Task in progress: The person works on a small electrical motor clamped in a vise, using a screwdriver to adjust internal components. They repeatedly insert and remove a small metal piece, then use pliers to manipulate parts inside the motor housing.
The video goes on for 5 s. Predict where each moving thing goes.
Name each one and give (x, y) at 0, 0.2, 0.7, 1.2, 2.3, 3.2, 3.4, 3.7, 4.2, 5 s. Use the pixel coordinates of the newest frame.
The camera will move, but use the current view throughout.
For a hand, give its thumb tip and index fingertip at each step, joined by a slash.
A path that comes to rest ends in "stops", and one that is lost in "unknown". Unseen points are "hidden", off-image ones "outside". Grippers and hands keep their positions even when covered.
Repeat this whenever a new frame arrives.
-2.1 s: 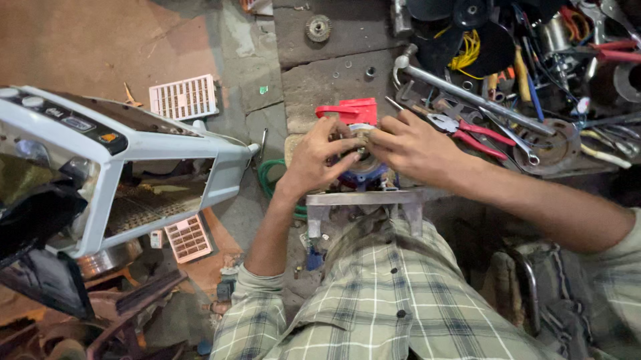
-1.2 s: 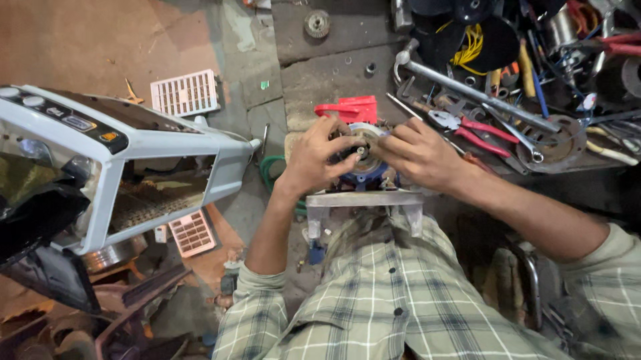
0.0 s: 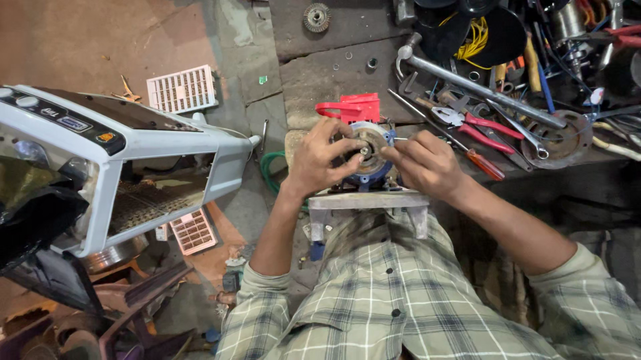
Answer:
left hand: (360, 158)/(362, 144) (361, 159)/(363, 144) (360, 162)/(357, 143) (358, 154)/(349, 138) (355, 155)/(365, 141) (357, 156)/(354, 142) (357, 155)/(353, 144) (361, 157)/(356, 145) (356, 156)/(355, 140) (358, 158)/(361, 144)
right hand: (399, 156)/(386, 146) (399, 158)/(389, 148) (387, 158)/(382, 146) (389, 160)/(371, 145) (387, 150)/(383, 142) (389, 155)/(371, 140) (385, 160)/(368, 142) (388, 164)/(376, 148) (386, 167)/(365, 146) (386, 158)/(379, 144)

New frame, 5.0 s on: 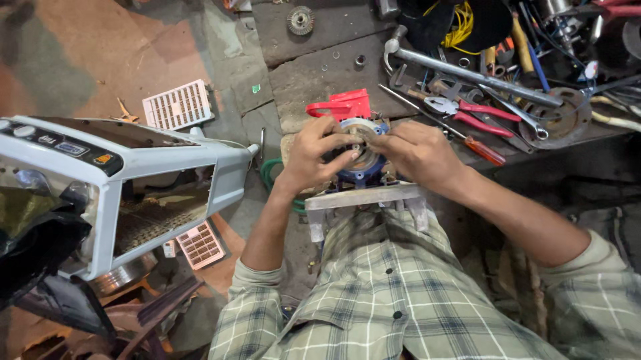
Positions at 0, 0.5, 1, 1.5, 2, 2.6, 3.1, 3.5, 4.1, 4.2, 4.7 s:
left hand: (354, 156)/(355, 141) (351, 155)/(351, 141) (354, 152)/(352, 136) (356, 145)/(340, 133) (350, 149)/(353, 134) (352, 151)/(355, 135) (352, 150)/(355, 135) (354, 150)/(350, 134) (356, 153)/(356, 139) (354, 152)/(355, 138) (354, 148)/(351, 129)
right hand: (382, 153)/(373, 139) (378, 151)/(377, 141) (375, 143)/(377, 136) (381, 145)/(376, 134) (380, 148)/(378, 141) (380, 146)/(383, 140) (379, 148)/(383, 143) (383, 146)/(373, 136) (379, 150)/(384, 144) (379, 149)/(382, 143) (421, 128)/(429, 127)

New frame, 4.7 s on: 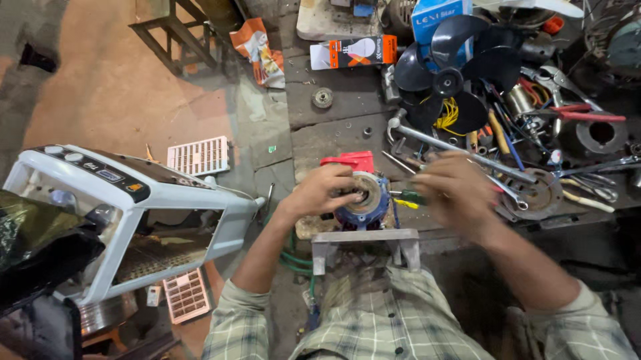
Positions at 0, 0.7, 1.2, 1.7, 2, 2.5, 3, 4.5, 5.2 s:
blue electric motor with grey base: (364, 206) (363, 208) (363, 211) (361, 211) (360, 212) (361, 212) (360, 210) (356, 211) (349, 217)
left hand: (358, 198)/(357, 183) (358, 201)/(361, 186) (353, 200)/(361, 188) (355, 202)/(360, 189) (355, 205)/(358, 192) (353, 203)/(359, 191) (351, 203)/(355, 192) (343, 213)/(345, 198) (333, 221)/(333, 208)
right hand: (415, 181)/(420, 179) (384, 202)/(384, 194) (376, 205)/(379, 196) (380, 211)/(377, 200) (385, 211)/(377, 198) (385, 213)/(372, 197) (381, 212)/(376, 196) (370, 120)/(367, 107) (507, 68)/(517, 64)

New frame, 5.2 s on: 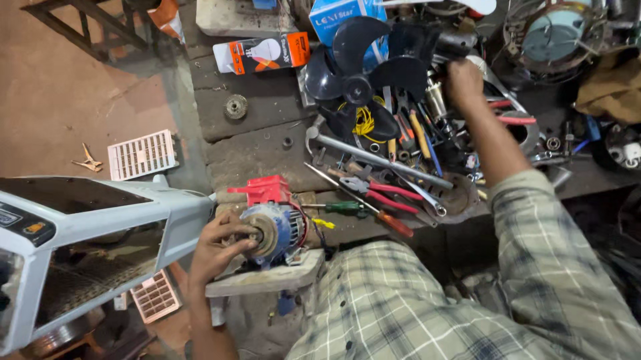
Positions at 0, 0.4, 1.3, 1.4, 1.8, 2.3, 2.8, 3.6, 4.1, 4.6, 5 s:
scissors with orange-red handles: (456, 92) (459, 92) (438, 170) (410, 192) (342, 224) (347, 226) (352, 222) (341, 239) (346, 215) (336, 210) (349, 232)
left hand: (254, 245)/(253, 230) (264, 239)/(262, 226) (271, 229)/(271, 216) (271, 229)/(269, 216) (272, 228)/(269, 218) (271, 236)/(270, 218) (276, 244)/(274, 217) (264, 239)/(279, 230) (261, 229)/(279, 222) (266, 232)/(273, 221) (268, 232)/(272, 221)
right hand: (427, 63)/(437, 59) (416, 90)/(450, 78) (440, 145)/(423, 132) (404, 170)/(394, 154) (334, 238)/(322, 210) (313, 236)/(305, 221) (324, 235)/(326, 231) (329, 245)/(309, 226) (317, 234)/(314, 225) (312, 230)/(319, 225) (328, 242)/(318, 227)

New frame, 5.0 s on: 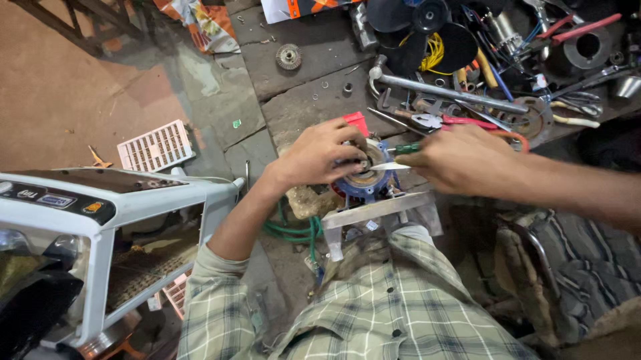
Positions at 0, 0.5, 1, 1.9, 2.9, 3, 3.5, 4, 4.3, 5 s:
scissors with orange-red handles: (446, 157) (439, 166) (446, 131) (439, 161) (437, 132) (432, 123) (436, 139) (437, 132) (432, 118) (437, 140)
left hand: (359, 170)/(362, 158) (357, 176)/(369, 165) (360, 174)/(354, 153) (353, 170)/(365, 157) (357, 179)/(356, 158) (352, 178)/(357, 159) (354, 176)/(360, 160) (349, 180)/(357, 166) (356, 176)/(352, 160) (356, 177)/(364, 160)
right hand: (423, 172)/(404, 163) (430, 180)/(399, 166) (415, 158)/(413, 154) (421, 175)/(396, 159) (415, 152)/(394, 149) (416, 148)/(401, 147) (421, 157)/(386, 151) (418, 149)/(387, 151) (407, 152)/(407, 146) (417, 162)/(391, 153)

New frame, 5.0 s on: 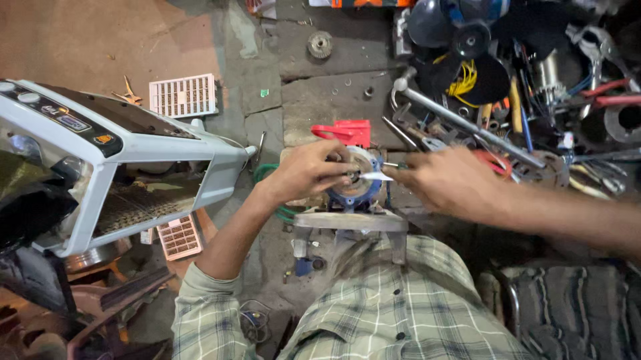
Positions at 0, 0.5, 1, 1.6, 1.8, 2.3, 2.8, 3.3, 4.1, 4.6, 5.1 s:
scissors with orange-red handles: (436, 171) (434, 173) (426, 143) (427, 173) (426, 180) (430, 144) (424, 140) (421, 181) (427, 142) (434, 175) (420, 184)
left hand: (346, 183)/(358, 169) (340, 184)/(352, 171) (350, 181)/(339, 168) (344, 183)/(353, 169) (338, 183)/(358, 172) (347, 181)/(348, 167) (350, 182)/(346, 169) (343, 185)/(357, 173) (354, 183)/(335, 170) (343, 184)/(353, 167) (343, 184)/(341, 170)
right hand: (409, 187)/(388, 170) (413, 186)/(384, 169) (405, 162)/(415, 161) (409, 188)/(384, 170) (403, 190)/(384, 171) (402, 166)/(407, 163) (399, 161)/(410, 158) (408, 192)/(385, 173) (397, 165)/(409, 162) (413, 187)/(385, 169) (409, 198)/(385, 172)

